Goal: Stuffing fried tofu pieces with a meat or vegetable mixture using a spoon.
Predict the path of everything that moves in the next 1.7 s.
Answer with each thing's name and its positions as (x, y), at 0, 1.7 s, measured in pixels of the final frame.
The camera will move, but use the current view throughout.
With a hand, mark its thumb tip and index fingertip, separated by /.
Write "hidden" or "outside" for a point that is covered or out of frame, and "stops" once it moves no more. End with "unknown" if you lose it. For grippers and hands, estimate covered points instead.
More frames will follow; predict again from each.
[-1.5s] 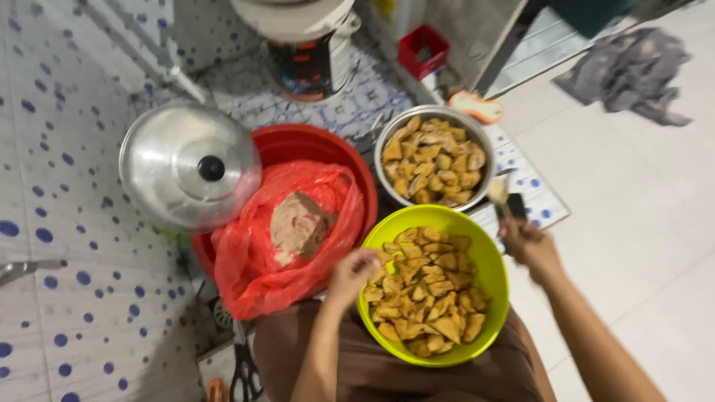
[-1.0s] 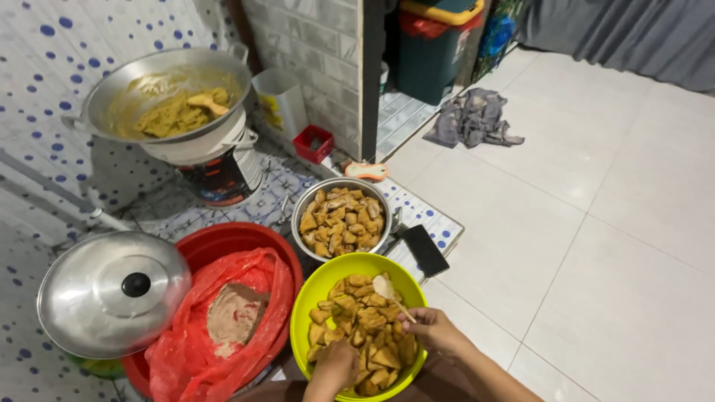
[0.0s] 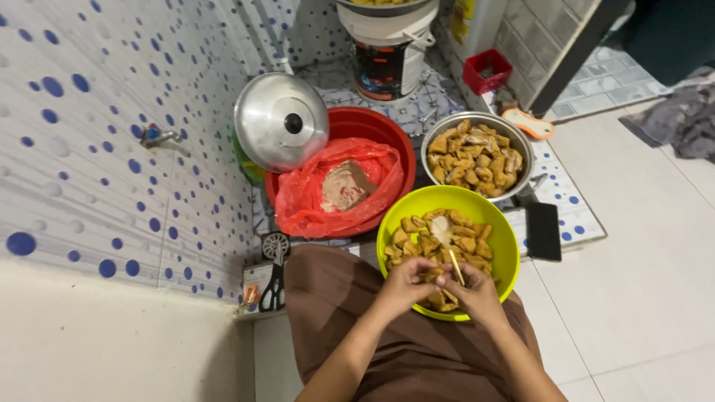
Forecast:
metal spoon: (449, 249) (401, 240)
fried tofu piece: (432, 274) (399, 231)
left hand: (438, 290)/(434, 264) (402, 232)/(403, 230)

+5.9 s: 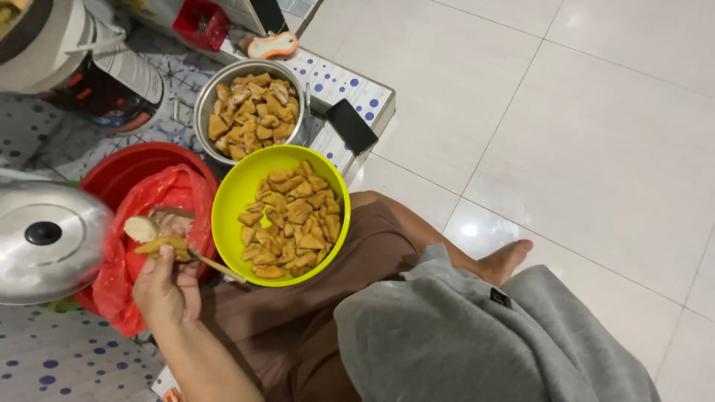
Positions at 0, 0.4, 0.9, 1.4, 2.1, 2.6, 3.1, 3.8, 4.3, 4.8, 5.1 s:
metal spoon: (190, 251) (186, 252) (195, 264) (223, 258) (275, 264) (277, 233) (278, 233) (281, 238) (280, 243) (260, 235) (179, 212)
fried tofu piece: (163, 246) (165, 247) (176, 258) (212, 248) (261, 263) (288, 263) (292, 268) (294, 272) (295, 272) (277, 264) (204, 237)
left hand: (162, 251)/(168, 241) (169, 250)/(168, 246) (178, 258)/(180, 254) (213, 249)/(214, 242) (266, 267)/(269, 258) (295, 269)/(283, 257) (304, 278)/(295, 264) (299, 276)/(287, 259) (294, 272)/(290, 262) (281, 267)/(273, 254) (200, 242)/(201, 236)

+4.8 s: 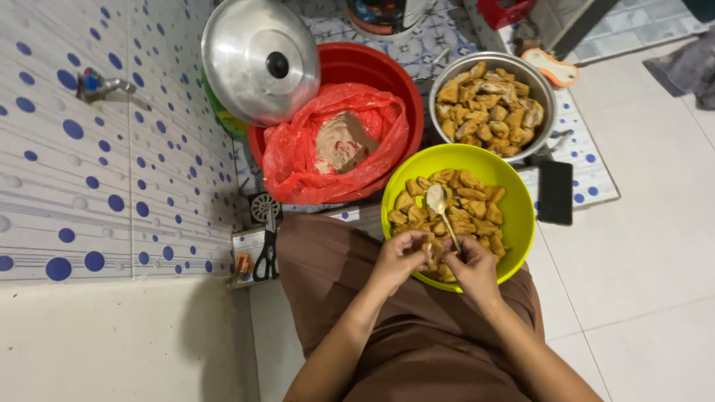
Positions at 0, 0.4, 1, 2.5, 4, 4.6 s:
metal spoon: (445, 218) (398, 139) (356, 144) (357, 130) (360, 136) (380, 127)
fried tofu piece: (431, 248) (394, 173) (309, 120) (318, 119) (343, 131) (329, 126)
left hand: (430, 253)/(430, 236) (389, 175)/(386, 168) (313, 123)/(304, 117) (316, 123)/(309, 118) (335, 131)/(337, 132) (324, 128)/(325, 128)
right hand: (445, 253)/(445, 246) (400, 168)/(404, 166) (366, 152)/(370, 151) (377, 138)/(370, 136) (388, 154)/(370, 136) (402, 148)/(388, 134)

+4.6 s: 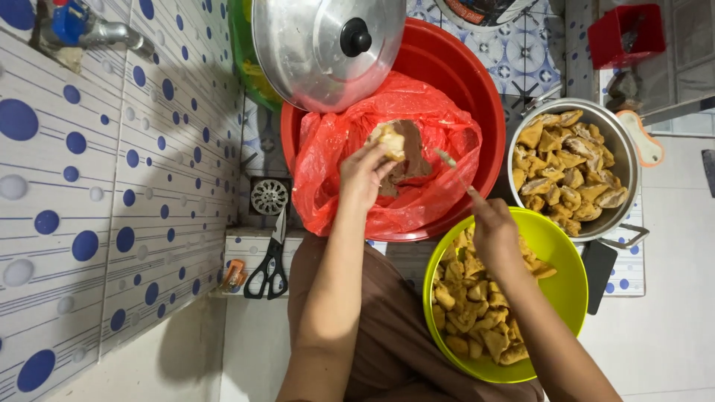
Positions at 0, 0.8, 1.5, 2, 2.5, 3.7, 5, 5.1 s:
metal spoon: (459, 174) (446, 184) hidden hidden (427, 151) (432, 170) (444, 171) (449, 171)
fried tofu piece: (389, 142) (387, 140) (374, 129) (378, 130) (379, 129) (385, 139) (412, 163) (416, 164)
left hand: (383, 146)/(381, 140) (383, 147)/(375, 136) (369, 135)/(362, 126) (372, 136)/(366, 125) (374, 134)/(366, 125) (374, 140)/(379, 138) (405, 160)/(402, 147) (405, 163)/(401, 151)
right hand: (477, 214)/(467, 190) (467, 200)/(461, 194) (414, 148)/(415, 145) (418, 154)/(418, 155) (456, 166)/(448, 157) (463, 199)/(446, 180) (472, 201)/(464, 187) (473, 199)/(465, 184)

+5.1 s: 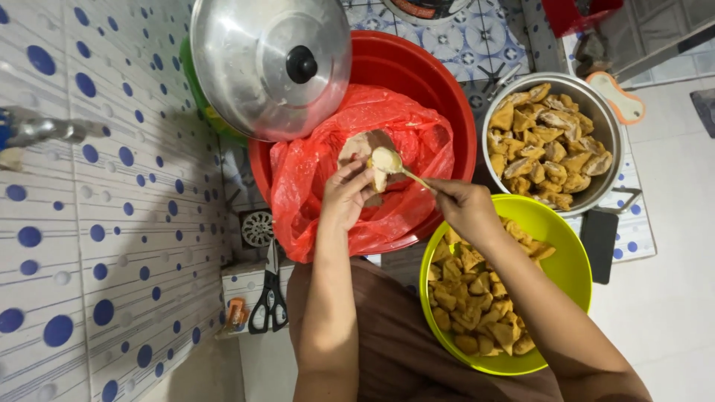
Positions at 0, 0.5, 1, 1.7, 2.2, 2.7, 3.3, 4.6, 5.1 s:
metal spoon: (407, 173) (504, 177) (613, 269) (625, 276) (618, 275) (634, 294) (629, 319) (544, 353) (521, 343)
fried tofu piece: (380, 173) (357, 164) (377, 172) (509, 112) (490, 122) stops
fried tofu piece: hidden hidden hidden hidden hidden hidden (511, 249) (507, 377) (498, 377)
left hand: (369, 174)/(363, 164) (350, 163)/(353, 157) (382, 173)/(384, 162) (535, 106)/(519, 100) (546, 206)/(541, 209) (472, 237)/(477, 226) (508, 257)/(503, 241) (507, 391)/(503, 353) (494, 380)/(502, 355)
right hand: (436, 194)/(425, 182) (531, 210)/(525, 195) (628, 305)/(619, 291) (638, 313)/(630, 302) (624, 311)/(610, 300) (623, 334)/(616, 317) (607, 359)/(605, 345) (520, 391)/(524, 381) (513, 384)/(512, 370)

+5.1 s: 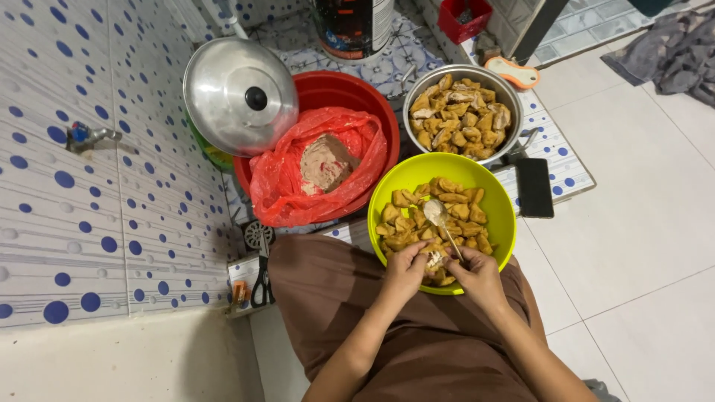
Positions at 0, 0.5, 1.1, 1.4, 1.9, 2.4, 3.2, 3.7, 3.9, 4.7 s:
metal spoon: (445, 229) (407, 199) (355, 141) (343, 147) hidden hidden (326, 153) (323, 160) (325, 163) (351, 154)
fried tofu piece: (433, 258) (399, 228) (353, 171) (316, 160) (306, 156) (304, 156) (315, 165) (318, 166) (317, 167) (315, 160)
left hand: (426, 256)/(433, 241) (392, 225)/(392, 213) (347, 171)/(345, 164) (315, 167)/(307, 157) (306, 161)/(296, 154) (302, 160)/(293, 153) (308, 165)/(307, 164) (308, 168)/(311, 166) (306, 168)/(310, 167) (306, 162)/(306, 158)
right hand: (447, 261)/(446, 254) (414, 228)/(411, 219) (364, 166)/(365, 160) (359, 152)/(351, 148) (348, 155)/(350, 151) (353, 163)/(356, 167) (340, 158)/(338, 153) (345, 176)/(332, 165) (348, 176)/(332, 165) (371, 167)/(359, 158)

